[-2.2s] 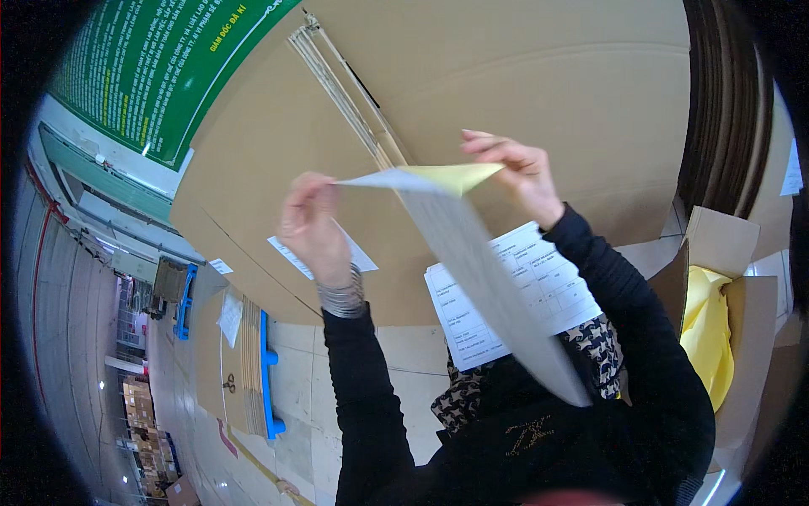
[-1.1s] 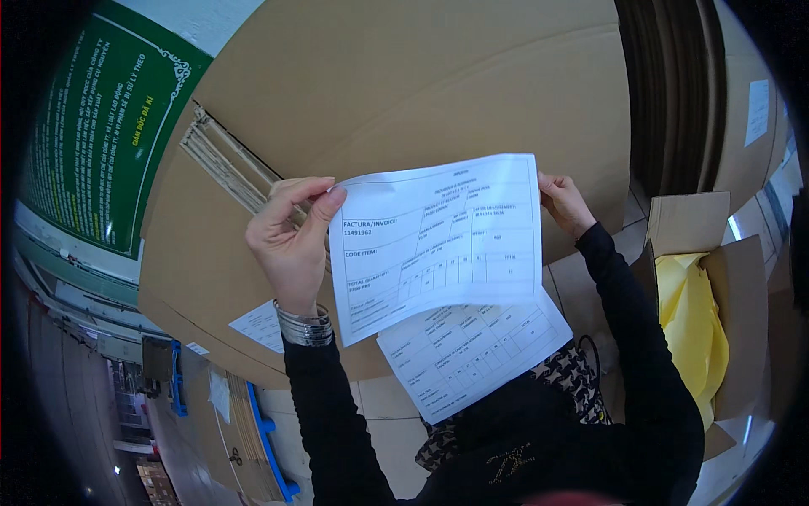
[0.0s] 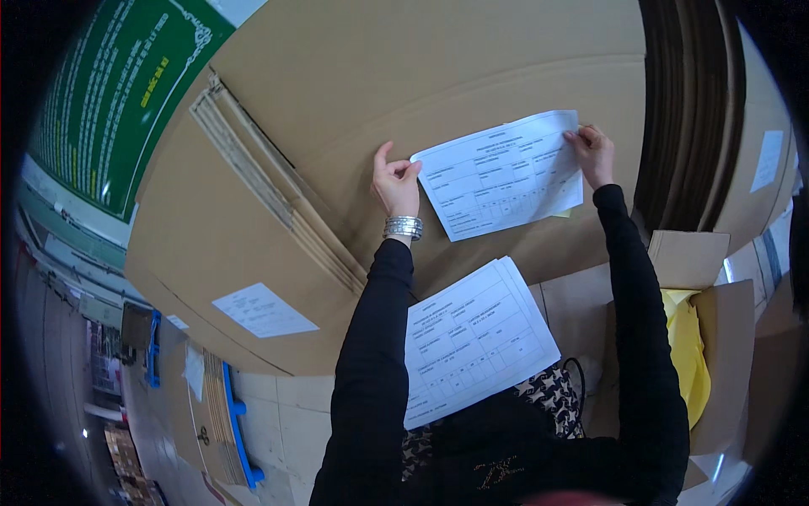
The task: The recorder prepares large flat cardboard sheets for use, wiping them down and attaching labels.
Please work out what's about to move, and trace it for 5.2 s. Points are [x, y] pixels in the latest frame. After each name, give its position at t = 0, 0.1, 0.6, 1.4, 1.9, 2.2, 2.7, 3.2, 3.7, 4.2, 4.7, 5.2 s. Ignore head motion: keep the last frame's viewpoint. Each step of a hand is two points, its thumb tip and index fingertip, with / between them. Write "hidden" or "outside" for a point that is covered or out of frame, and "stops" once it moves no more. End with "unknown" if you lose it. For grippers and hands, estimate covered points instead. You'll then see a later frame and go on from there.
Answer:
white printed label: [499, 175] [502, 172] [505, 175] [510, 167] [511, 171] [516, 168] [509, 162] stops
yellow backing sheet: [562, 213] [563, 213] [566, 211] [566, 209] [596, 181] [662, 231] [669, 352] hidden hidden hidden hidden hidden
white wiping cloth: hidden hidden hidden [589, 370] [589, 370] [589, 370] [589, 370] [588, 303] [578, 226] [432, 159] [644, 143] [558, 181]
stack of printed labels: [474, 339] [474, 339] [474, 339] [474, 339] [474, 339] [474, 339] [474, 339] [464, 352] [464, 353] [453, 355] stops
left hand: [419, 164]/[394, 144] [422, 160]/[395, 142] [427, 158]/[399, 143] [423, 160]/[397, 147] [483, 216]/[497, 187] [517, 201]/[535, 172] [448, 232]/[478, 209] [466, 295]/[454, 296] [480, 290]/[463, 302] [472, 299]/[458, 307] [465, 295]/[448, 303] [461, 308]/[442, 314]
right hand: [570, 134]/[579, 137] [569, 133]/[578, 137] [571, 135]/[581, 137] [567, 134]/[575, 137] [616, 150]/[614, 145] [735, 256]/[736, 246] [692, 328]/[693, 309] [564, 379]/[565, 363] [558, 238]/[581, 207] [438, 165]/[438, 133] [643, 141]/[650, 134] [539, 186]/[555, 168]

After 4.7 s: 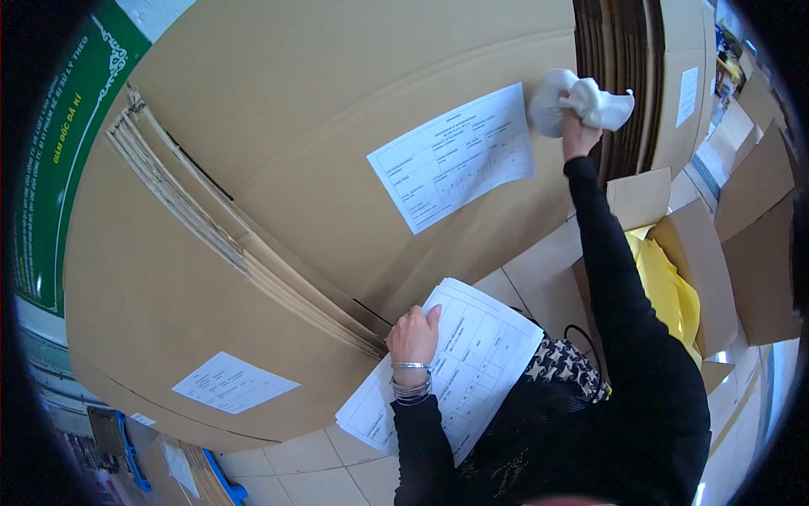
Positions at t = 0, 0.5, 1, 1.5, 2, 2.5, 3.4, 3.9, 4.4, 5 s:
white wiping cloth: [576, 104] [495, 163] [495, 202] [551, 161] [427, 244] [450, 263] [574, 100] [543, 101] [451, 215] [528, 139]
stack of printed labels: [455, 369] [460, 371] [459, 371] [447, 373] [448, 377] [442, 380] [455, 367] [450, 373] stops
right hand: [572, 103]/[577, 95] [476, 174]/[488, 151] [478, 219]/[485, 189] [543, 150]/[554, 149] [435, 252]/[421, 227] [466, 268]/[449, 259] [559, 95]/[577, 87] [533, 88]/[539, 83] [439, 228]/[447, 201] [525, 147]/[532, 135]

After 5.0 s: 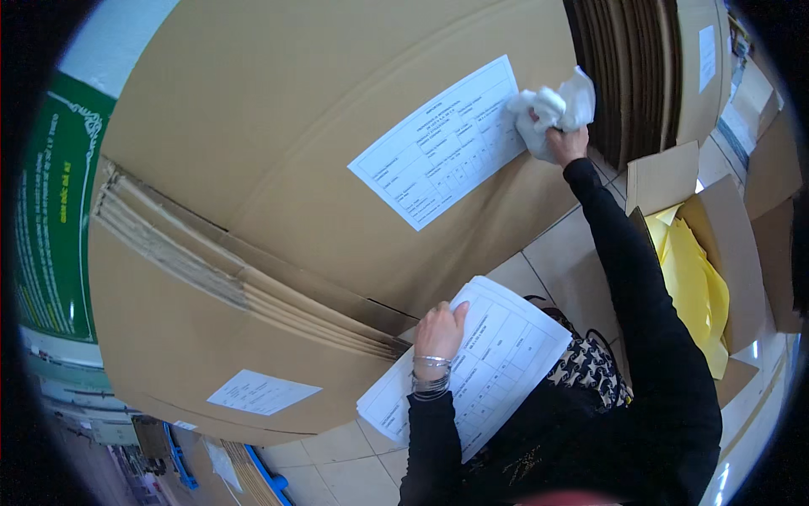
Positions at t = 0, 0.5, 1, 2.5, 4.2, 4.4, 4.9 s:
white wiping cloth: [551, 114] [350, 222] [559, 273] hidden hidden hidden hidden
large flat cardboard sheet: [354, 108] [354, 108] [354, 108] [354, 108] [387, 126] [303, 167] [251, 265]
stack of printed labels: [474, 367] [484, 357] [472, 384] stops
left hand: [466, 304]/[447, 314] [477, 286]/[458, 299] [460, 303]/[440, 304] [535, 285]/[526, 283] [74, 314]/[56, 288] [68, 338]/[50, 320] [80, 255]/[66, 236]
right hand: [549, 123]/[556, 109] [363, 215]/[349, 212] [561, 281]/[560, 267] [554, 248]/[497, 159] [632, 44]/[624, 37] [546, 52]/[541, 48] [262, 270]/[256, 248]

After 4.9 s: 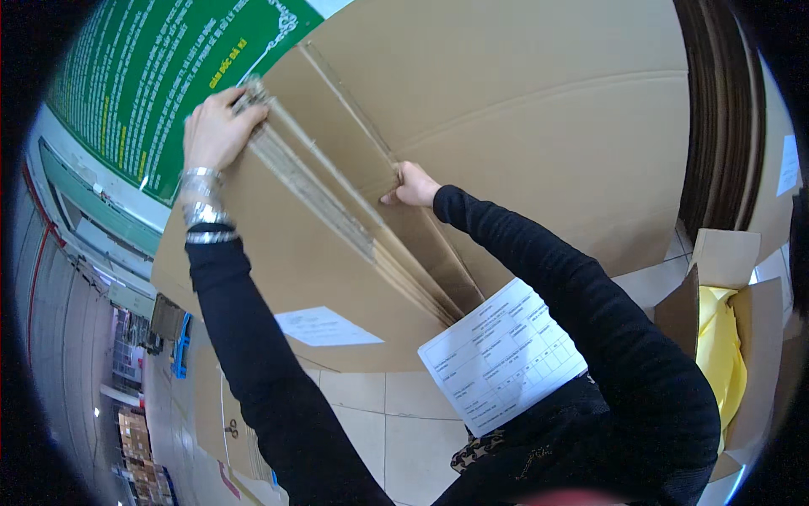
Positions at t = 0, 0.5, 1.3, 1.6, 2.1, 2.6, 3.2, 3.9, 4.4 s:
white printed label: hidden [511, 346] [511, 355] [514, 349] [475, 313] [581, 254] [560, 257] [509, 345] [507, 352]
large flat cardboard sheet: [386, 190] [413, 244] stops
stack of printed labels: [503, 357] [506, 346] [499, 360] [569, 350] stops
left hand: [262, 109]/[242, 94] [408, 317]/[392, 309] [450, 362]/[421, 351] [443, 353]/[423, 344] [428, 206]/[424, 200] [579, 215]/[573, 216] [554, 225]/[552, 227] [537, 238]/[530, 239] [534, 242]/[525, 242]
right hand: [385, 201]/[385, 184] [511, 309]/[494, 282] [474, 336]/[448, 312] [445, 337]/[432, 328] [451, 202]/[444, 202] [581, 209]/[576, 220] [565, 222]/[556, 232] [554, 233]/[548, 246] [552, 238]/[543, 249]

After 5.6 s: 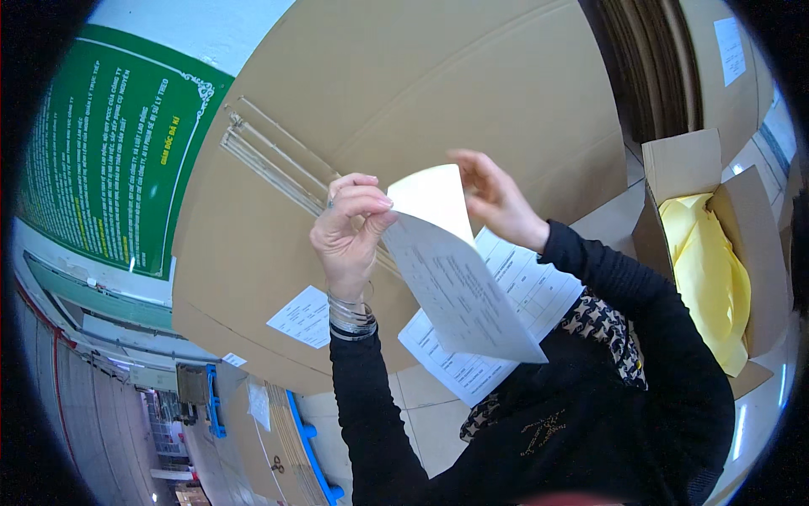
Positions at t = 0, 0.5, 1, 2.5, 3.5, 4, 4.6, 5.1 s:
white printed label: [458, 285] [339, 181] [447, 165] [489, 131] [479, 138] [482, 122] [494, 122] [494, 122]
yellow backing sheet: [432, 197] [468, 152] hidden [557, 146] [570, 117] [734, 254] hidden hidden
white wiping cloth: hidden hidden [607, 273] [607, 273] [607, 273] [607, 273] [611, 286] [483, 169]
stack of printed labels: [506, 310] [506, 310] [506, 310] [506, 310] [506, 310] [506, 310] [512, 269] [509, 288]
left hand: [402, 214]/[388, 209] [254, 198]/[252, 196] [344, 129]/[335, 124] [419, 145]/[394, 143] [489, 179]/[485, 145] [475, 179]/[493, 152] [477, 245]/[456, 231] [496, 257]/[487, 255]
right hand: [455, 197]/[445, 190] [537, 140]/[538, 131] [524, 133]/[518, 134] [529, 93]/[544, 94] [597, 97]/[600, 94] [769, 269]/[768, 255] [615, 291]/[616, 278] [489, 180]/[490, 163]

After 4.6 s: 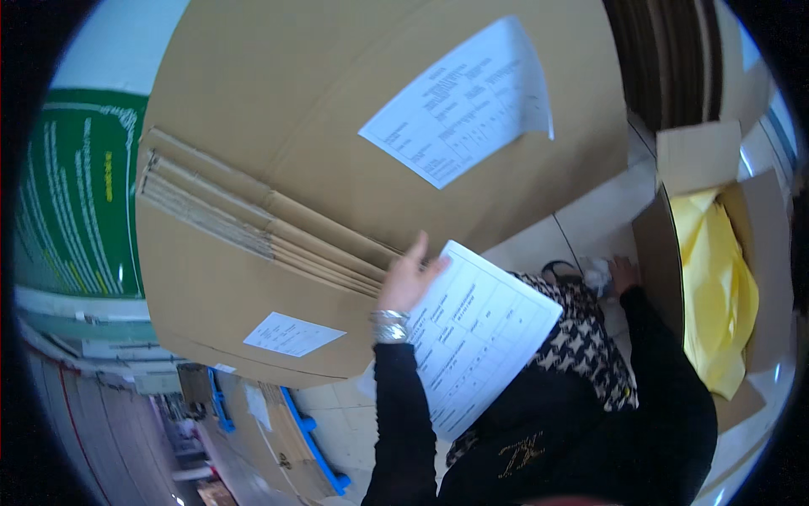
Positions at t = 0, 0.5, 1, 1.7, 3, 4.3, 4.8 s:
white wiping cloth: [597, 275] [436, 174] [592, 101] [539, 53] [472, 85] [438, 119] [461, 83]
stack of printed labels: [470, 335] [468, 345] [459, 348] [459, 339] [451, 341] [448, 351] [447, 351]
left hand: [437, 262]/[413, 241] [463, 270]/[454, 263] [450, 279]/[440, 266] [458, 280]/[441, 258] [466, 280]/[448, 251] [459, 273]/[445, 255] [456, 278]/[443, 261]
right hand: [601, 279]/[601, 264] [447, 182]/[448, 159] [578, 104]/[590, 100] [532, 46]/[546, 43] [462, 90]/[473, 72] [458, 113]/[448, 93] [483, 87]/[476, 57]

